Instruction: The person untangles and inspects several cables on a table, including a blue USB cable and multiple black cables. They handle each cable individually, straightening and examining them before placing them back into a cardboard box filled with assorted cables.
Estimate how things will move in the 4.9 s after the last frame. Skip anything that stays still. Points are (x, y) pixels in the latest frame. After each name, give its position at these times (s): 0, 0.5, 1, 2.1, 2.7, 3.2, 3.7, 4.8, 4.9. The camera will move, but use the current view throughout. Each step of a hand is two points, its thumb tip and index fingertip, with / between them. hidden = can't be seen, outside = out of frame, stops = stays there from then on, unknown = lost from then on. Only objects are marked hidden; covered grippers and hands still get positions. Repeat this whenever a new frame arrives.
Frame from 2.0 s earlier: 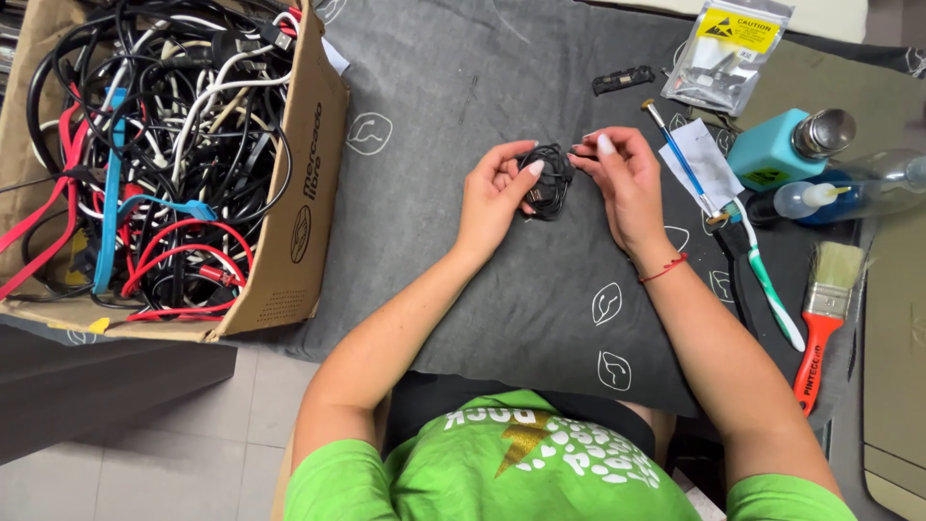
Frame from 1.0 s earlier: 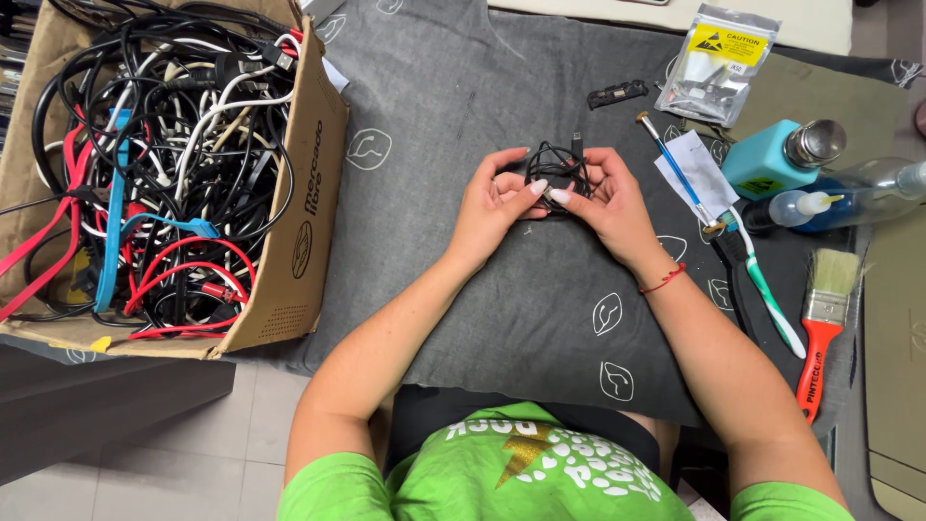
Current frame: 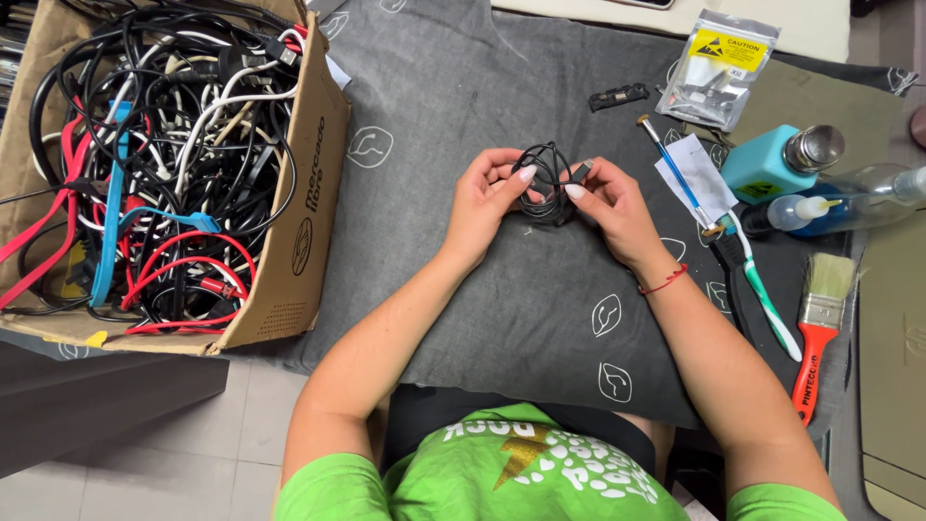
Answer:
thin black USB cable: (546, 184) (528, 172) (537, 163) (564, 191) (581, 190) (529, 182) (480, 156) (518, 177) (518, 176)
left hand: (528, 170)/(525, 153) (511, 162)/(505, 142) (532, 182)/(516, 124) (540, 219)/(584, 192) (555, 207)/(557, 188) (510, 157)/(520, 157) (457, 130)/(464, 130) (507, 162)/(512, 160) (508, 162)/(513, 158)
right hand: (564, 189)/(563, 183) (550, 203)/(551, 204) (564, 193)/(567, 175) (558, 207)/(577, 166) (584, 179)/(591, 144) (559, 191)/(572, 188) (553, 197)/(550, 197) stops

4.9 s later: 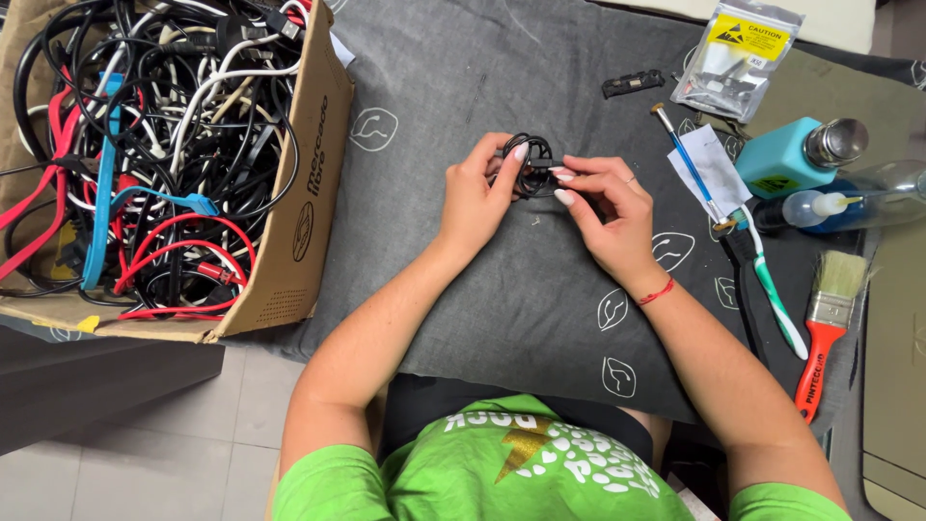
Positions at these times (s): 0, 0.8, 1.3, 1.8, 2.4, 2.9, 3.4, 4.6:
thin black USB cable: (530, 166) (532, 173) (550, 205) (558, 182) (521, 147) (522, 142) (528, 112) (532, 138)
left hand: (519, 151)/(525, 147) (528, 163)/(527, 151) (558, 194)/(564, 179) (552, 213)/(563, 158) (512, 154)/(508, 101) (464, 112)/(466, 83) (499, 141)/(475, 81) (500, 153)/(488, 83)
right hand: (562, 191)/(563, 181) (542, 207)/(543, 204) (542, 224)/(574, 167) (562, 197)/(584, 155) (655, 134)/(641, 155) (660, 138)/(651, 160) (629, 144)/(612, 182) (578, 206)/(549, 215)

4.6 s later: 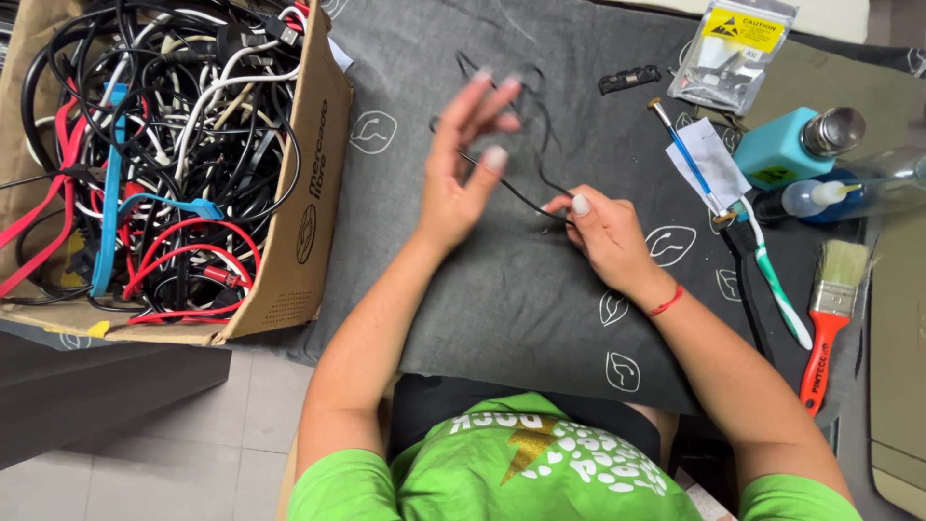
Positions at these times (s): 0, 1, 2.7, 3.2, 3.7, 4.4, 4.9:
thin black USB cable: (530, 137) (594, 214) (899, 307) (643, 194) (613, 250) (529, 309) (248, 350)
left hand: (498, 153)/(484, 84) (532, 109)/(508, 129) (539, 245)/(542, 275) (578, 251)/(594, 260) (589, 257)/(580, 279) (584, 374)/(526, 234) (296, 308)/(350, 340)
right hand: (576, 203)/(548, 214) (752, 359)/(792, 391) unknown

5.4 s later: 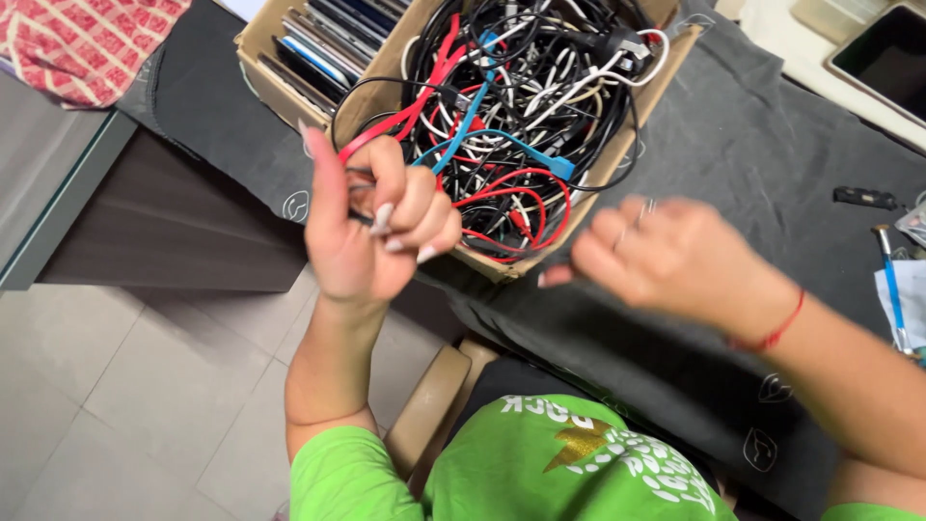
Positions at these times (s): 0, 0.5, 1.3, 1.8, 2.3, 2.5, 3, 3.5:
left hand: (305, 149)/(389, 220) (464, 237)/(446, 176) (447, 109)/(446, 55) (476, 102)/(416, 57) (662, 220)/(676, 155) (743, 293)/(754, 191) (729, 300)/(727, 199) (635, 166)/(705, 158)
right hand: (545, 267)/(610, 257) (527, 123)/(502, 83) (581, 183)/(580, 116) (769, 305)/(771, 271) (795, 340)/(852, 310) (812, 319)/(906, 288) (826, 319)/(913, 287) outside

